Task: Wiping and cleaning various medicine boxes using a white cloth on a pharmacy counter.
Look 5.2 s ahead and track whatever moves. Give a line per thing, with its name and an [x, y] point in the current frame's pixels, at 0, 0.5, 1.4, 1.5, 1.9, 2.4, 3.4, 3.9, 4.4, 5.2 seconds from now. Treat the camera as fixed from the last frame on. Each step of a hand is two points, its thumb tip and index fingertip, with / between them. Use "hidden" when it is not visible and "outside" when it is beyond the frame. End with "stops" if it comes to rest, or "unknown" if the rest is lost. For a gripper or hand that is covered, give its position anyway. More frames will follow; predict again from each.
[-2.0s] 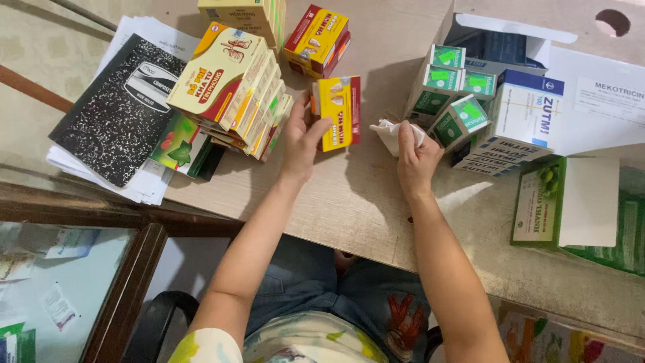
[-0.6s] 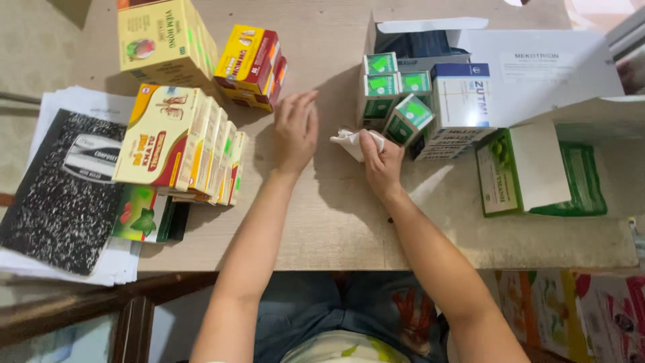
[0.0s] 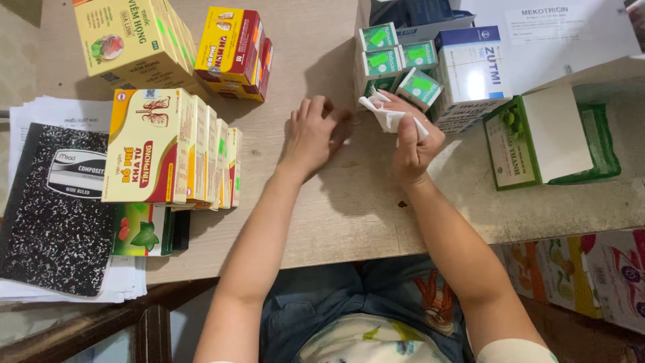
white cloth: [390, 114] [385, 117] [351, 141] [348, 137] [342, 143] [341, 145] [388, 104] [394, 119] [347, 142] [373, 110]
green and white Halusan box: [416, 92] [416, 92] [416, 92] [416, 92] [412, 108] [406, 116] [319, 130] [321, 125] [323, 112] [307, 112]
left hand: [345, 138]/[345, 113] [350, 169]/[355, 155] [359, 134]/[374, 137] [349, 128]/[361, 132] [374, 144]/[368, 111] [369, 154]/[375, 132] [336, 145]/[318, 116] [334, 142]/[319, 116] [336, 134]/[319, 114] [340, 161]/[317, 131]
right hand: [409, 116]/[387, 106] [404, 117]/[383, 109] [356, 152]/[351, 141] [354, 151]/[347, 140] [347, 154]/[342, 145] [347, 158]/[340, 148] [435, 112]/[406, 88] [396, 122]/[406, 108] [343, 144]/[343, 137] [382, 137]/[378, 96]

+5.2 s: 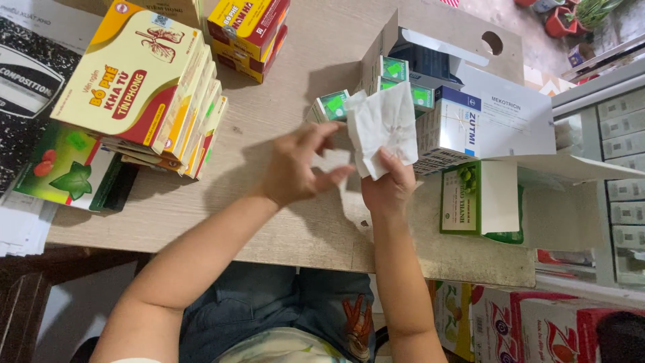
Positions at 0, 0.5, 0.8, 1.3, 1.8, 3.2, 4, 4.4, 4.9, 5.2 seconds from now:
white cloth: [382, 128] [359, 153] [361, 144] [351, 142] [354, 134] [354, 139] [365, 140] [382, 164] [350, 155] [349, 153]
left hand: [347, 162]/[335, 127] [338, 155]/[343, 139] [352, 156]/[345, 142] [343, 149]/[345, 144] [326, 136]/[328, 133] [341, 146]/[347, 136] [311, 119]/[312, 124] [340, 173]/[348, 151] [310, 128]/[355, 135] [332, 153]/[349, 141]
right hand: [386, 154]/[386, 118] [381, 154]/[392, 125] [370, 146]/[390, 126] [357, 152]/[357, 136] [389, 147]/[374, 135] [337, 163]/[353, 138] [416, 138]/[403, 121] [420, 147]/[410, 131] [369, 148]/[366, 130] [360, 150]/[379, 128]

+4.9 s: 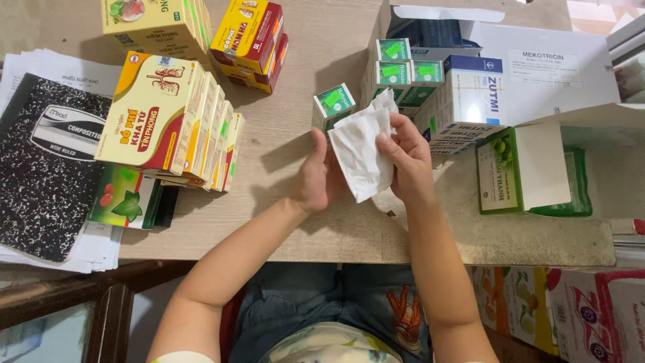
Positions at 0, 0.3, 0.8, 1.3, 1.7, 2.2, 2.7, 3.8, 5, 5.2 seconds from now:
white cloth: [363, 148] [362, 146] [351, 135] [372, 140] [386, 152] [358, 148] [356, 143] [346, 143] [359, 131] [365, 142]
left hand: [317, 129]/[367, 127] [344, 149]/[363, 134] [353, 149]/[348, 122] [343, 139]/[351, 121] [357, 156]/[353, 125] [345, 137]/[357, 128] [332, 131]/[349, 129] [343, 149]/[342, 136] [332, 135]/[332, 102] [324, 143]/[312, 91]
right hand: [380, 137]/[376, 119] [370, 141]/[387, 114] [344, 167]/[353, 132] [416, 121]/[395, 115] [409, 124]/[385, 116] [376, 134]/[366, 106] [372, 133]/[397, 93] [345, 167]/[366, 124] [373, 147]/[370, 127] [384, 150]/[380, 136]

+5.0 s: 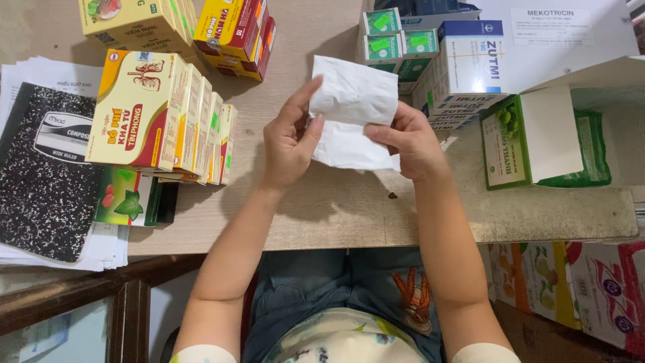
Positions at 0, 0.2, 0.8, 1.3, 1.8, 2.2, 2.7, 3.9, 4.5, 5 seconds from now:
white cloth: [354, 113] [359, 124] [349, 131] [351, 105] [378, 100] [385, 104] [404, 94] [379, 113] [360, 112] [385, 104]
green and white Halusan box: [316, 90] [316, 90] [316, 90] [316, 90] [316, 90] [316, 90] [316, 90] [339, 112] [331, 109] [324, 108]
left hand: [324, 119]/[321, 84] [316, 128]/[296, 74] [336, 126]/[315, 80] [349, 140]/[351, 103] [387, 161]/[410, 146] [380, 156]/[393, 127] [331, 121]/[316, 82] [349, 129]/[337, 91] [344, 125]/[332, 86] [339, 117]/[322, 94]
right hand: [371, 129]/[367, 108] [380, 131]/[375, 116] [396, 107]/[376, 81] [378, 112]/[402, 68] [417, 110]/[390, 101] [456, 103]/[383, 87] [411, 101]/[417, 85] [378, 112]/[372, 92] [362, 112]/[357, 94] [386, 111]/[385, 80]

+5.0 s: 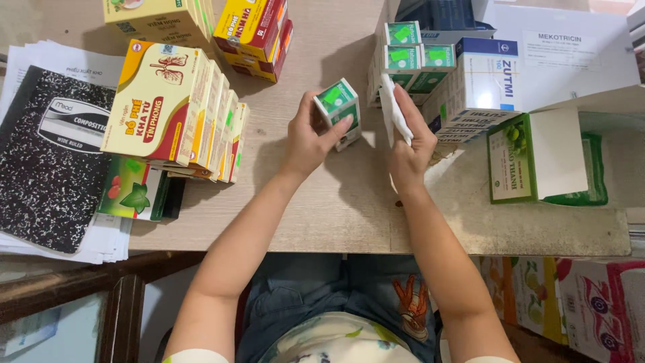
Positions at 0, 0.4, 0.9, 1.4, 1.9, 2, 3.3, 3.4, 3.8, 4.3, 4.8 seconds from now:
white cloth: [395, 113] [341, 117] [345, 126] [396, 106] [348, 112] [366, 113] [400, 108] [387, 107] [342, 117] [343, 122] [402, 119]
green and white Halusan box: [339, 113] [337, 98] [319, 99] [344, 108] [331, 110] [341, 109] [349, 116] [351, 118] [356, 119] [347, 118] [343, 114]
left hand: [349, 122]/[333, 98] [336, 133]/[338, 82] [303, 88]/[301, 75] [324, 130]/[319, 96] [323, 131]/[322, 104] [328, 133]/[320, 105] [338, 141]/[331, 70] [341, 139]/[320, 61] [334, 142]/[321, 59] [333, 142]/[310, 63] [324, 112]/[327, 83]
right hand: [395, 120]/[397, 89] [344, 130]/[338, 105] [353, 142]/[347, 113] [398, 124]/[401, 88] [361, 134]/[358, 99] [372, 127]/[372, 95] [405, 117]/[414, 96] [384, 118]/[394, 91] [335, 139]/[336, 107] [335, 138]/[336, 114] [436, 105]/[413, 92]

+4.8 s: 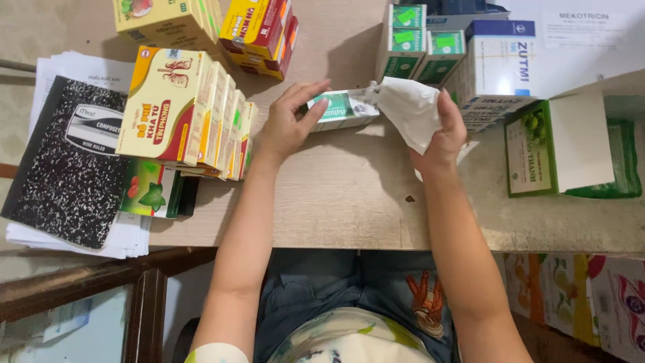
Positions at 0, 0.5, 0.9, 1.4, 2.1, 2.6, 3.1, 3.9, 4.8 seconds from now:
white cloth: [409, 111] [393, 117] [388, 116] [384, 117] [397, 110] [322, 130] [317, 123] [392, 114] [363, 111]
green and white Halusan box: [343, 109] [331, 109] [323, 106] [323, 106] [333, 106] [344, 114] [348, 116] [341, 119] [337, 122]
left hand: [327, 108]/[329, 79] [330, 105]/[327, 90] [356, 119]/[349, 111] [365, 128]/[371, 117] [330, 114]/[303, 84] [320, 140]/[317, 68] [321, 139]/[305, 68] [337, 143]/[331, 109] [334, 139]/[308, 64]
right hand: [445, 94]/[420, 83] [429, 95]/[401, 89] [425, 97]/[400, 93] [420, 95]/[385, 93] [415, 97]/[397, 87] [321, 152]/[313, 127] [316, 136]/[314, 114] [404, 98]/[385, 93] [359, 117]/[360, 96]

